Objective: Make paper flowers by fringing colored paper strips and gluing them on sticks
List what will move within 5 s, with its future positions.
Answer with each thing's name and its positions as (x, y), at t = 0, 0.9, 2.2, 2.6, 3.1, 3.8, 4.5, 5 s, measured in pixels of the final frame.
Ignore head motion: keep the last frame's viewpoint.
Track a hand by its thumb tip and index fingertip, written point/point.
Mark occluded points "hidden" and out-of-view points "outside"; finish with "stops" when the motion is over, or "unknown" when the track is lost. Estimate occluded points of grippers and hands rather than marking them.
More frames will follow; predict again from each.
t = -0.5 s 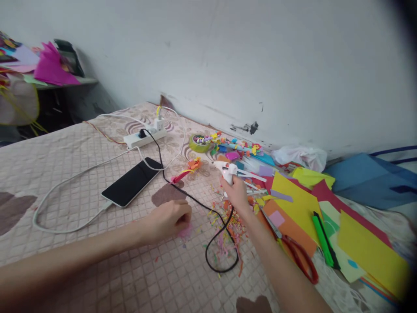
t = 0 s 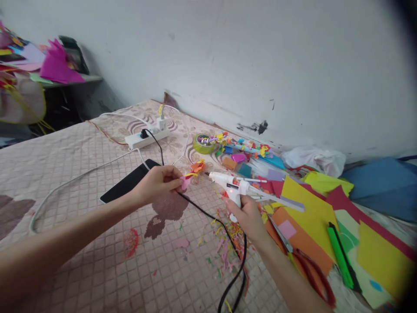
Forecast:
white hot glue gun: (231, 185) (227, 180) (221, 177) (216, 179) (221, 182) (214, 180) (214, 181) (215, 184)
small pink paper flower: (185, 183) (189, 165) (187, 176) (184, 177) (183, 176) (185, 175) (187, 170) (189, 169)
left hand: (186, 182)/(183, 184) (189, 167)/(188, 166) (188, 175)/(186, 179) (187, 177)/(187, 181) (186, 176)/(188, 176) (186, 176)/(188, 176) (189, 169)/(185, 172) (191, 171)/(187, 172)
right hand: (227, 199)/(231, 208) (222, 192)/(226, 203) (216, 189)/(219, 197) (212, 189)/(208, 191) (216, 191)/(220, 201) (210, 189)/(205, 186) (210, 189)/(205, 189) (211, 193)/(206, 192)

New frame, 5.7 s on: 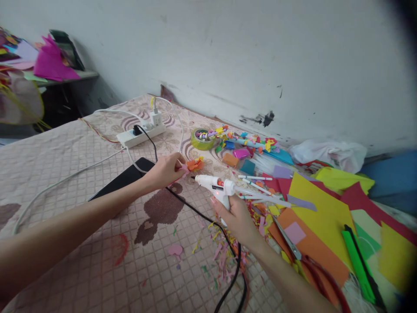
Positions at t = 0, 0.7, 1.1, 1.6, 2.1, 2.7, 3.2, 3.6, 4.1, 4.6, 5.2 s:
white hot glue gun: (219, 187) (236, 207) (245, 216) (249, 209) (236, 203) (235, 203) (236, 205) (241, 203) (255, 209) (251, 212) (247, 213)
small pink paper flower: (175, 250) (175, 250) (177, 249) (191, 222) (206, 219) (208, 218) (205, 220) (203, 218) (199, 219) (189, 202) (191, 201)
left hand: (186, 170)/(186, 167) (174, 217)/(175, 221) (179, 250)/(176, 250) (190, 225)/(185, 228) (208, 221)/(204, 218) (208, 221)/(204, 217) (206, 222)/(199, 223) (205, 221)/(196, 222) (201, 220)/(197, 222) (193, 205)/(186, 207) (191, 202)/(185, 205)
right hand: (214, 198)/(212, 205) (228, 218)/(235, 235) (236, 225)/(241, 243) (237, 219)/(235, 229) (214, 221)/(220, 220) (213, 221)/(219, 217) (216, 220)/(219, 218) (224, 216)/(227, 218) (237, 226)/(241, 231) (238, 229)/(240, 235) (234, 230)/(237, 236)

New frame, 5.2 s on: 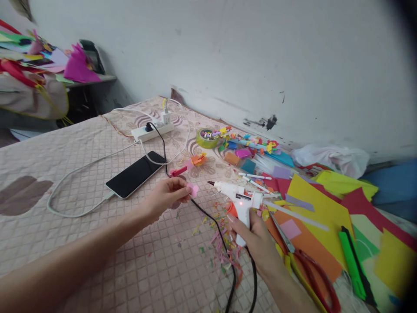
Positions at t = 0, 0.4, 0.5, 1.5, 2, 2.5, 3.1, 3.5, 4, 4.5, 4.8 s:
white hot glue gun: (241, 198) (244, 203) (247, 207) (243, 215) (245, 194) (230, 174) stops
small pink paper flower: (193, 190) (195, 193) (194, 193) (193, 200) (192, 196) (189, 179) (192, 177) (192, 169) (191, 165) stops
left hand: (193, 189)/(188, 192) (193, 193)/(191, 193) (191, 194)/(193, 196) (191, 199)/(194, 201) (189, 193)/(192, 196) (187, 180)/(185, 181) (190, 177)/(189, 176) (189, 169)/(190, 168) (190, 162)/(190, 160) stops
right hand: (230, 214)/(233, 221) (238, 215)/(237, 233) (241, 221)/(242, 245) (237, 227)/(241, 253) (238, 205)/(240, 218) (234, 189)/(233, 185) (200, 180)/(201, 185) (195, 168)/(195, 174) (194, 163)/(196, 169) stops

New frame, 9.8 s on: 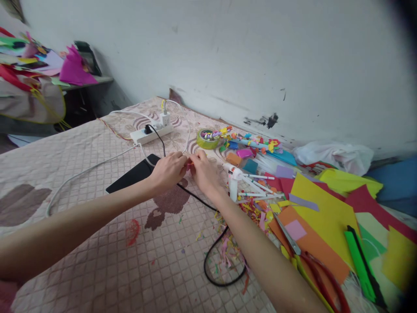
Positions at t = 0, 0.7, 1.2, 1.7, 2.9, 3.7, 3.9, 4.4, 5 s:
left hand: (186, 166)/(184, 168) (185, 165)/(183, 168) (182, 170)/(178, 171) (183, 170)/(178, 171) (192, 171)/(185, 172) (202, 236)/(203, 232) (238, 267)/(235, 261) (278, 307)/(269, 289) outside
right hand: (194, 165)/(188, 165) (198, 168)/(193, 165) (190, 174)/(192, 171) (196, 171)/(193, 173) (215, 260)/(217, 267) (313, 269)/(302, 265) (322, 277)/(306, 278) (275, 285)/(276, 261) (381, 295)/(370, 290)

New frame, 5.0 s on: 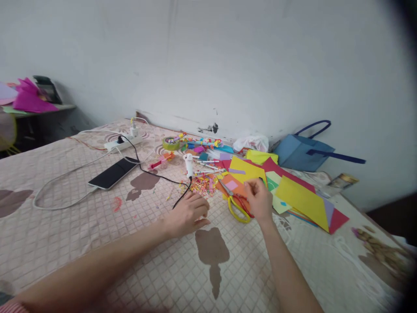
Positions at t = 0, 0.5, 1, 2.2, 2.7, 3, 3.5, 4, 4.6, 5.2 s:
pink paper square: (231, 185) (231, 185) (231, 185) (208, 217) (209, 200) (210, 204) (207, 200) (207, 203) (205, 205) (206, 207)
left hand: (211, 221)/(206, 219) (215, 237)/(213, 238) (218, 249)/(214, 248) (202, 216)/(211, 215) (201, 203)/(206, 203) (207, 209)/(207, 210) (205, 202)/(201, 204) (206, 205)/(202, 207) (208, 208)/(203, 210) (207, 208)/(203, 210)
right hand: (247, 184)/(247, 187) (243, 192)/(243, 194) (233, 179)/(234, 176) (211, 206)/(209, 201) (222, 197)/(216, 205) (213, 205)/(214, 209) (224, 197)/(218, 204) (210, 206)/(210, 207) (209, 207)/(209, 211) (209, 207)/(210, 211)

